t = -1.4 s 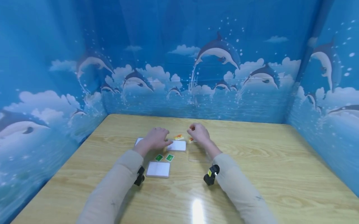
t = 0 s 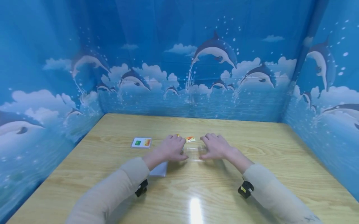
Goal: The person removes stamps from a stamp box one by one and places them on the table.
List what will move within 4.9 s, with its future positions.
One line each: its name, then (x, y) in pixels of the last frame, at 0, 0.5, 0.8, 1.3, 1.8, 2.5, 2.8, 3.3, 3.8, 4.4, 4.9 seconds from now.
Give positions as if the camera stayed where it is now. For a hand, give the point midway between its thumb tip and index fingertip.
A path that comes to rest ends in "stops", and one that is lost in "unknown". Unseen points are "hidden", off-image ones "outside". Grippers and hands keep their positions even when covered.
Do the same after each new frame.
clear plastic box lid: (195, 154) (195, 154) (195, 154) (195, 155) (194, 154) (187, 148) (184, 147) (178, 145) (176, 145) stops
left hand: (185, 150) (188, 156) (188, 156) (188, 158) (188, 154) (180, 148) (179, 147) (174, 145) (171, 144) stops
right hand: (200, 148) (199, 155) (200, 155) (200, 157) (198, 153) (190, 149) (188, 147) (183, 144) (180, 144) stops

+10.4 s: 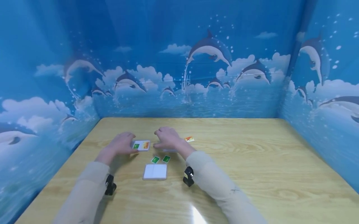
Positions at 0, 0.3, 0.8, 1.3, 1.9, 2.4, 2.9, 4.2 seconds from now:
right hand: (154, 140) (149, 140) (143, 143) (144, 148) stops

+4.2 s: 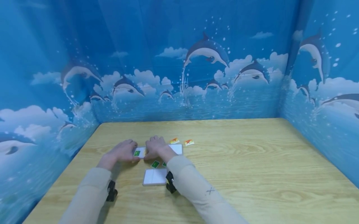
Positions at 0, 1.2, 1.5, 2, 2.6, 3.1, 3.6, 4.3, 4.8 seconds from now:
clear plastic box lid: (141, 152) (142, 153) (143, 152) (144, 155) (142, 165) (137, 172) stops
right hand: (144, 155) (149, 150) (150, 149) (148, 157) (145, 167) (137, 173) (134, 173) (138, 169) (144, 156)

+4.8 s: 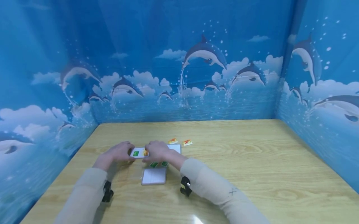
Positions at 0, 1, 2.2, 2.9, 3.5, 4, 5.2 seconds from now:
orange and yellow stamp: (146, 153) (146, 153) (146, 152) (147, 150) (147, 147) (154, 142) (155, 146)
right hand: (143, 156) (146, 144) (145, 151) (147, 151) (151, 145) (157, 140) (155, 141)

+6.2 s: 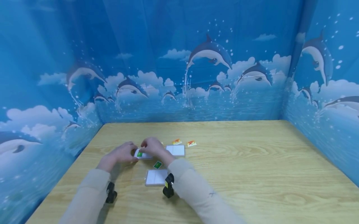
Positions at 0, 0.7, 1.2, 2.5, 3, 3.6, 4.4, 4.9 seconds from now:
green stamp: (140, 154) (140, 154) (140, 154) (142, 156) (142, 155) (143, 150) (158, 142) (162, 139)
right hand: (140, 149) (140, 154) (140, 154) (141, 157) (141, 157) (144, 150) (159, 141) (164, 138)

